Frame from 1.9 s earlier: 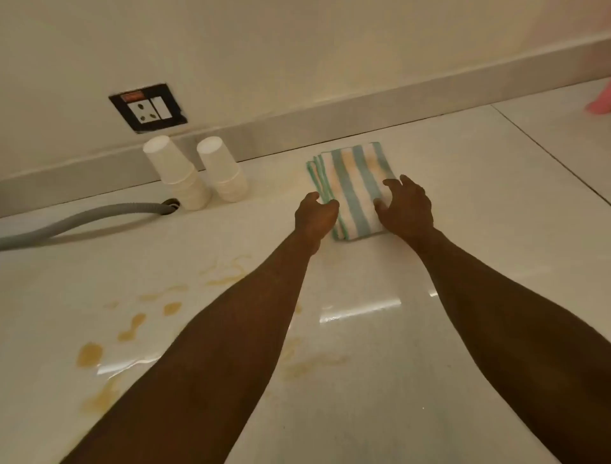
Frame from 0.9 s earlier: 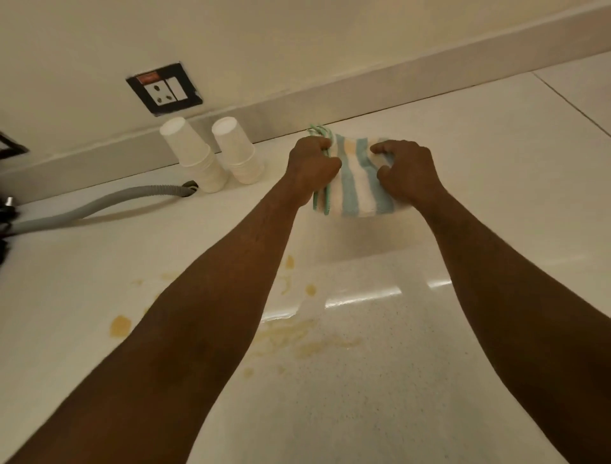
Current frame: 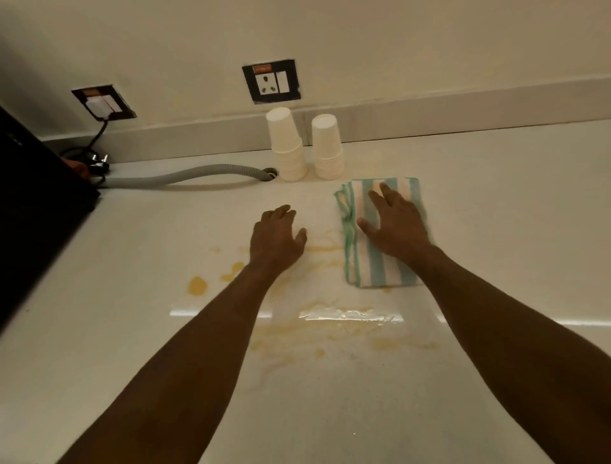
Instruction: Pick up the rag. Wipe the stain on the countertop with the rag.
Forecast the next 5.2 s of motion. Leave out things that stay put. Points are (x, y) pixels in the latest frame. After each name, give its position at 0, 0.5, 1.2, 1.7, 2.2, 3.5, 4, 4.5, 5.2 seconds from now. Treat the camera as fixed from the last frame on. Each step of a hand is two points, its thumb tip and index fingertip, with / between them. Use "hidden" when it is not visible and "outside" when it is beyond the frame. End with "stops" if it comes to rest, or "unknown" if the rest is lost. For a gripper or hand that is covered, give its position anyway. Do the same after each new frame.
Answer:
teal and white striped rag: (384, 232) (383, 226) (345, 231) (359, 234) (273, 248) (232, 230) (237, 239) (256, 250) (157, 314)
left hand: (296, 231)/(284, 213) (160, 242)/(150, 235) (140, 260)/(124, 247) (147, 260)/(129, 247) (130, 261)/(114, 249) (91, 276)/(88, 262) (98, 280)/(94, 266) (105, 279)/(100, 264) (84, 305)/(85, 287)
right hand: (359, 220)/(372, 192) (346, 211)/(371, 191) (318, 212)/(329, 194) (345, 218)/(351, 197) (248, 231)/(246, 212) (208, 219)/(209, 200) (210, 233)/(212, 212) (237, 237)/(238, 216) (136, 321)/(129, 302)

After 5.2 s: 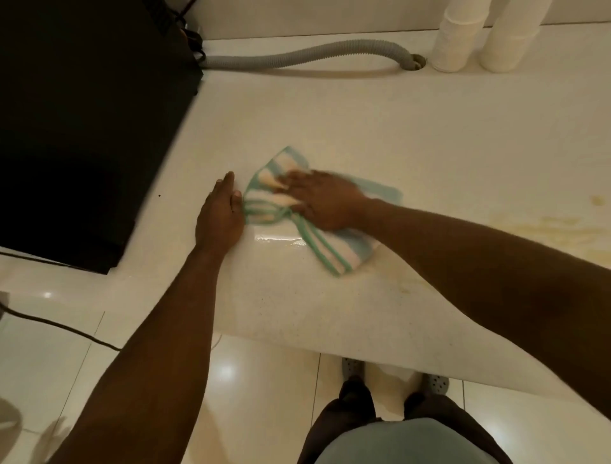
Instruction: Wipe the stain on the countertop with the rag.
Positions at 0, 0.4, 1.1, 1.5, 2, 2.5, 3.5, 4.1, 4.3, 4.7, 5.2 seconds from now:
teal and white striped rag: (317, 209) (363, 181) (510, 180) outside outside outside outside (585, 220) (516, 225) (469, 287) (392, 271)
left hand: (234, 193)/(227, 175) (241, 200)/(234, 176) (361, 179)/(346, 156) (437, 157)/(421, 132) (442, 156)/(423, 130) (447, 158)/(429, 131) (397, 171)/(381, 145) (306, 203)/(285, 182) (269, 206)/(250, 186) (264, 209)/(246, 189) (264, 207)/(245, 185)
right hand: (300, 214)/(284, 195) (330, 175)/(324, 147) (494, 159)/(492, 131) outside outside outside outside (556, 195)/(561, 165) (488, 202)/(493, 172) (433, 265)/(422, 231) (368, 260)/(362, 227)

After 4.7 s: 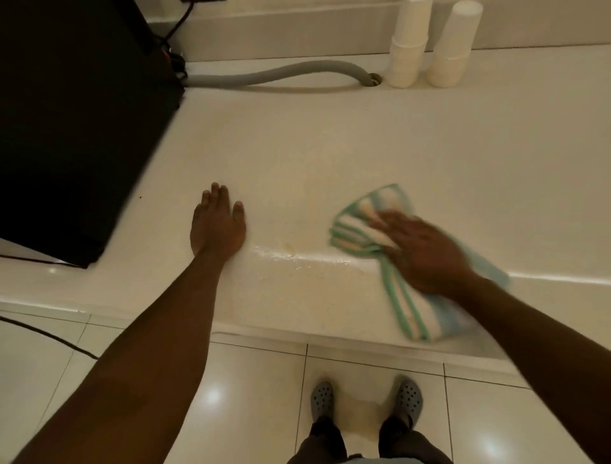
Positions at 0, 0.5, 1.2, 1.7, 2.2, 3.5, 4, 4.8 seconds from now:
teal and white striped rag: (415, 263) (349, 252) (339, 265) (301, 226) (298, 247) (497, 304) (590, 301) (606, 223)
left hand: (236, 203)/(219, 187) (236, 202)/(219, 184) (235, 199)/(220, 185) (210, 221)/(196, 201) (205, 223)/(191, 202) (243, 220)/(221, 204) (370, 212)/(339, 187) (463, 194)/(428, 160)
right hand: (384, 245)/(375, 217) (327, 243)/(322, 215) (310, 256)/(297, 230) (271, 224)/(267, 197) (264, 247)/(261, 219) (476, 274)/(486, 243) (567, 265)/(580, 238) (583, 189)/(595, 166)

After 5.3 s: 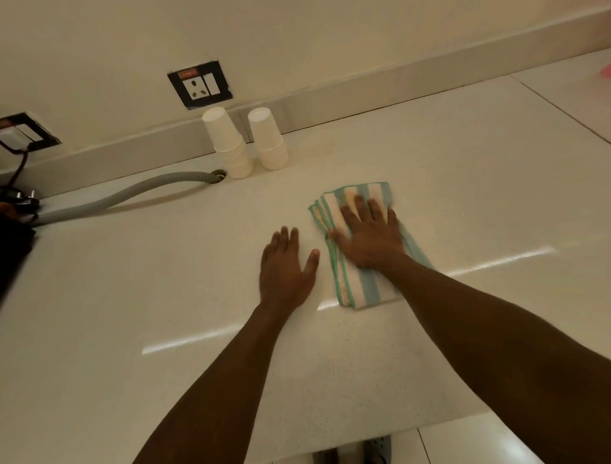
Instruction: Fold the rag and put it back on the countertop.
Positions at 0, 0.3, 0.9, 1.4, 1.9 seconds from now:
teal and white striped rag: (367, 245) (361, 246) (365, 246) (379, 222) (403, 141)
left hand: (318, 247)/(294, 224) (346, 233)/(324, 221) (353, 235)/(341, 221) (362, 202)/(361, 184) (373, 135)/(371, 120)
right hand: (333, 228)/(345, 204) (366, 224)/(378, 205) (383, 234)/(383, 206) (400, 196)/(394, 177) (425, 126)/(423, 107)

